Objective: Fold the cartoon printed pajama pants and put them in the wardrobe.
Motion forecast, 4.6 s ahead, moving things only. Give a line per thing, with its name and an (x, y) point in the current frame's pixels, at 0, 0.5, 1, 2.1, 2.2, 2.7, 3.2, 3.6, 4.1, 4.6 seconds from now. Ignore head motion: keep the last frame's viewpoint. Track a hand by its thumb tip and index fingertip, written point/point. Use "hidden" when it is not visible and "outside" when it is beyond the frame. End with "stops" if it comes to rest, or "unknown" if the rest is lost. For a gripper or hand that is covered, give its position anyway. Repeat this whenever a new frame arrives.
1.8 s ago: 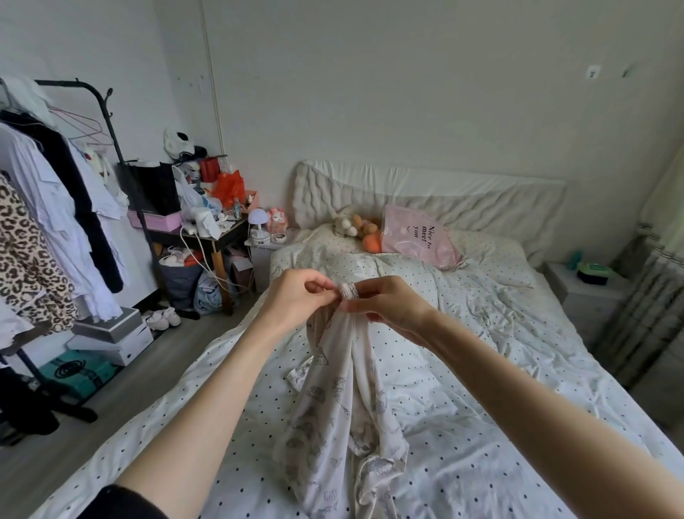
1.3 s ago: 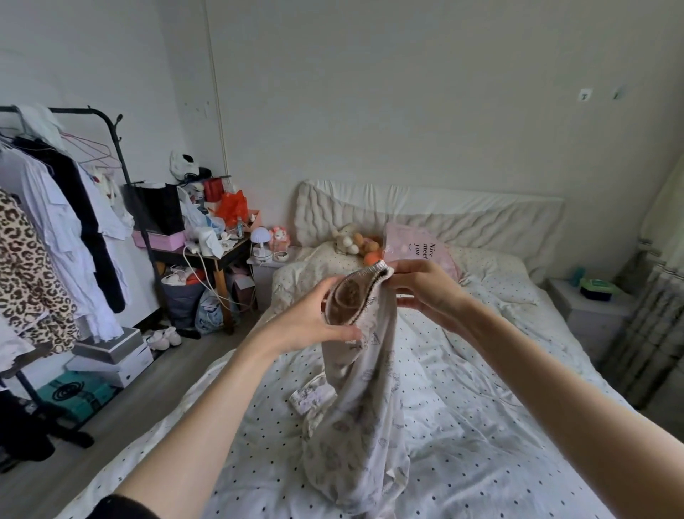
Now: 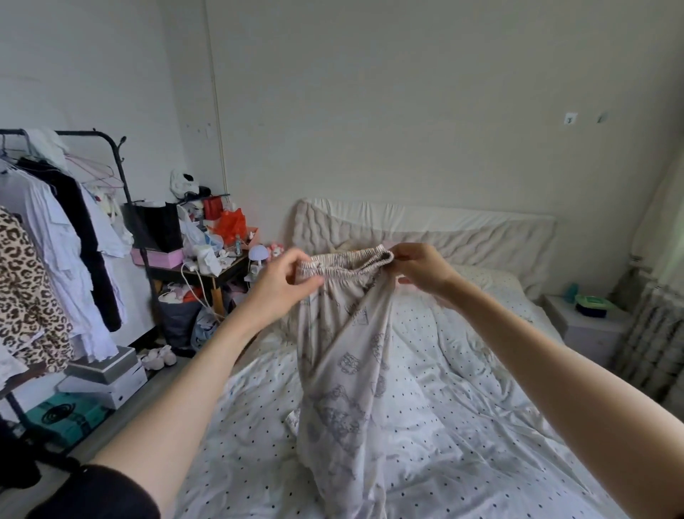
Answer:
cartoon printed pajama pants: (344, 401) (357, 187) (387, 138) (315, 500) (316, 497) (316, 496) (281, 441) (251, 424) (370, 355) outside
left hand: (327, 279)/(318, 269) outside outside (283, 382)/(284, 376) (291, 396)/(290, 368) (321, 401)/(320, 372) (277, 315)/(270, 299) (177, 305)/(169, 293) (254, 313)/(253, 299) (517, 191)/(510, 195)
right hand: (392, 268)/(381, 268) outside outside (359, 378)/(352, 380) (355, 377)/(345, 377) (327, 382)/(322, 391) (313, 407)/(313, 419) (306, 392)/(306, 404) (418, 294)/(419, 296) outside

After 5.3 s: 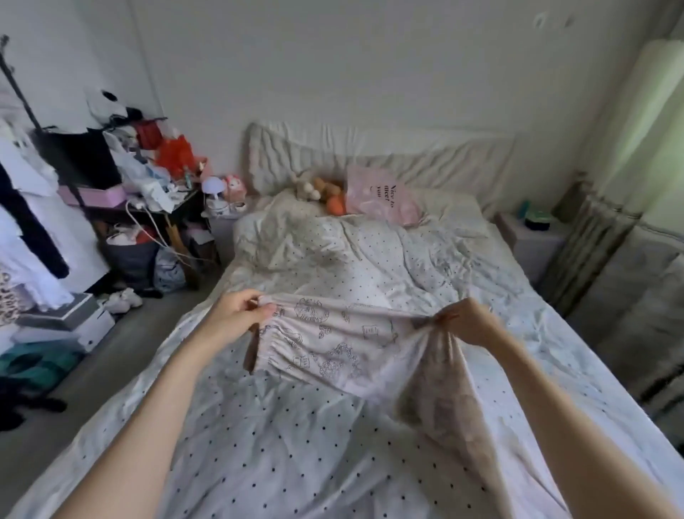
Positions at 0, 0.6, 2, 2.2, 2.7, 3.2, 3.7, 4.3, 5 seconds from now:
cartoon printed pajama pants: (395, 358) (342, 424) (372, 433) (390, 443) (419, 451) (434, 442) (457, 428) (436, 425) (438, 428)
left hand: (278, 309)/(278, 307) (208, 399)/(207, 403) (387, 480)/(391, 455) (415, 512)/(431, 473) outside (511, 504)/(518, 505) (520, 442)/(526, 440) (500, 445)/(496, 432) (498, 468)/(498, 446)
right hand: (448, 324)/(432, 322) (353, 362)/(344, 369) outside/(466, 483) outside/(486, 497) outside/(562, 515) (585, 439)/(578, 438) (566, 478)/(552, 463) (565, 481)/(552, 451) (598, 490)/(603, 491)

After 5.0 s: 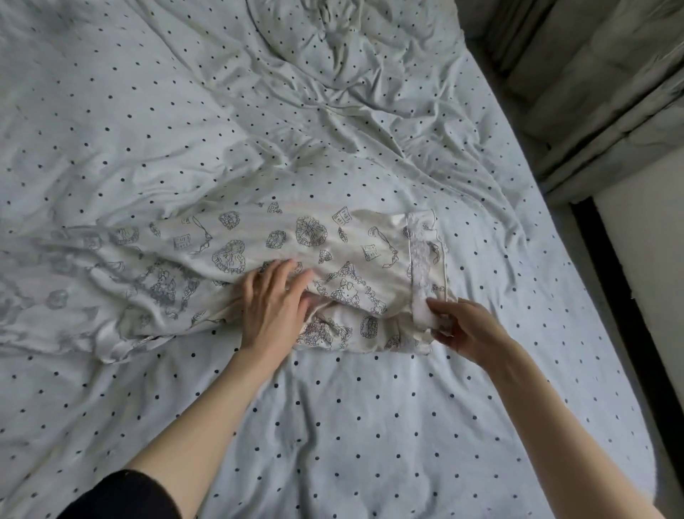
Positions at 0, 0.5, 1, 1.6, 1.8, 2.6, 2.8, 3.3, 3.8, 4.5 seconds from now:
cartoon printed pajama pants: (203, 278) (205, 284) (217, 284) (220, 284) (215, 289) (197, 294) (194, 293) (190, 291) (206, 284) (204, 288)
left hand: (302, 305)/(307, 278) (313, 353)/(308, 330) (348, 363)/(352, 360) (334, 326)/(350, 312) (339, 342)/(355, 322) (204, 337)/(207, 325) (180, 350)/(181, 331) (291, 322)/(280, 296) (329, 342)/(334, 310) (257, 373)/(260, 335)
right hand: (423, 306)/(429, 306) (416, 333)/(423, 340) (456, 334)/(456, 335) (452, 241)/(449, 262) (467, 256)/(464, 277) (385, 290)/(381, 279) (373, 325)/(377, 297) (414, 250)/(426, 226) (443, 221)/(440, 224) (380, 322)/(381, 286)

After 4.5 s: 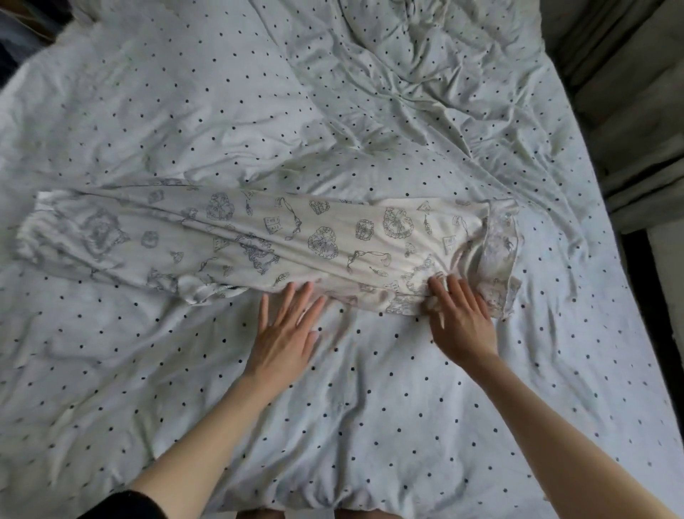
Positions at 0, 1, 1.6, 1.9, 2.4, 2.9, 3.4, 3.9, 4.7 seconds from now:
cartoon printed pajama pants: (273, 246) (209, 242) (158, 238) (162, 236) (188, 228) (221, 239) (264, 236) (335, 249) (385, 250)
left hand: (311, 333)/(317, 299) (36, 228)/(47, 228) (8, 212)/(24, 236) (23, 227)/(22, 230) (135, 216)/(146, 212) (112, 223)/(107, 226) (190, 223)/(199, 189) (204, 225)/(209, 234) (313, 214)/(282, 198)
right hand: (431, 306)/(436, 273) (94, 277)/(105, 236) (29, 237)/(47, 204) (49, 243)/(59, 213) (148, 207)/(165, 192) (142, 248)/(152, 220) (246, 219)/(241, 207) (241, 262)/(243, 236) (392, 255)/(393, 240)

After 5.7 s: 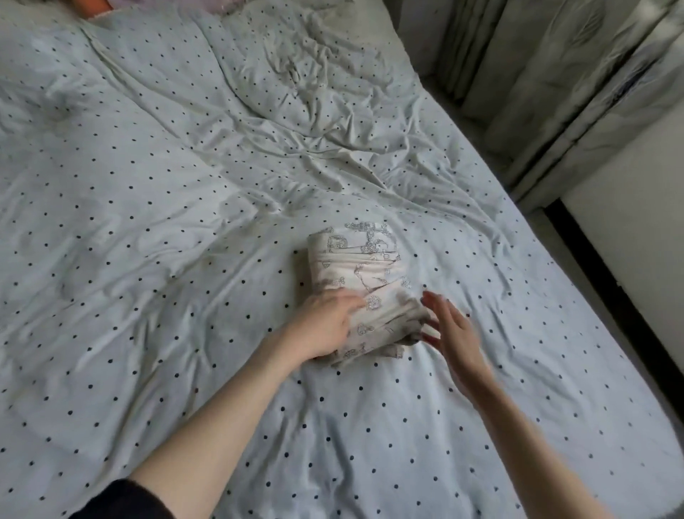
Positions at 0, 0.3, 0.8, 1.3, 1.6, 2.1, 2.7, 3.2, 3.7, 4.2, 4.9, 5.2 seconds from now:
cartoon printed pajama pants: (361, 287) (370, 281) (366, 286) (423, 371) outside hidden hidden hidden hidden hidden hidden hidden
left hand: (344, 305)/(368, 289) (291, 289)/(351, 264) (322, 294)/(342, 284) (352, 363)/(390, 353) outside unknown
right hand: (432, 295)/(415, 294) (332, 333)/(363, 302) (345, 334)/(376, 291) (441, 425)/(446, 405) outside unknown

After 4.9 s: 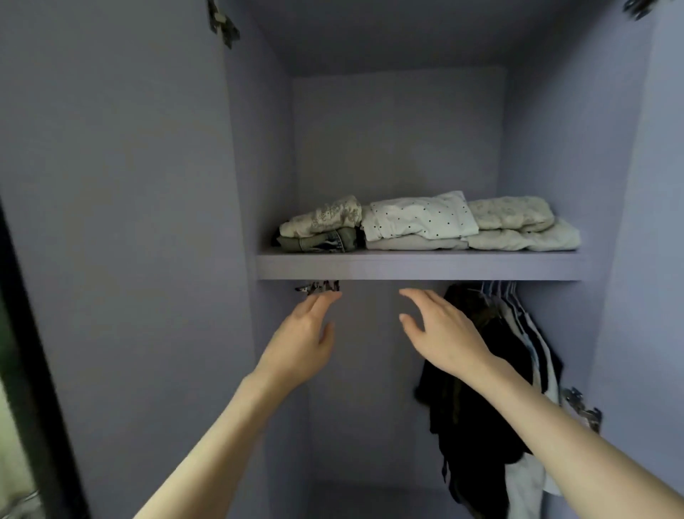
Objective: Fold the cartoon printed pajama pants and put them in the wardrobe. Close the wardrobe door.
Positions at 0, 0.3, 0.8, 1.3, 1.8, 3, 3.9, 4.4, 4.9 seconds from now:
wardrobe door with long black handle: (134, 268) (134, 268) (95, 304) (140, 296) (302, 263) (301, 275) stops
plain wardrobe door without handle: (647, 268) (647, 268) (647, 268) (647, 268) (647, 268) (647, 268) outside outside (549, 272)
left hand: (332, 319)/(340, 286) (252, 350)/(273, 316) (44, 331)/outside (183, 342)/(165, 264) (361, 325)/(379, 280) (429, 367)/(438, 326) outside (645, 453)/(575, 364) (447, 346)/(404, 298)
right hand: (400, 310)/(399, 283) (356, 366)/(354, 324) (136, 410)/(152, 345) (255, 379)/(263, 340) (389, 389)/(402, 333) (523, 380)/(517, 337) outside (681, 420)/(658, 350) (481, 360)/(466, 311)

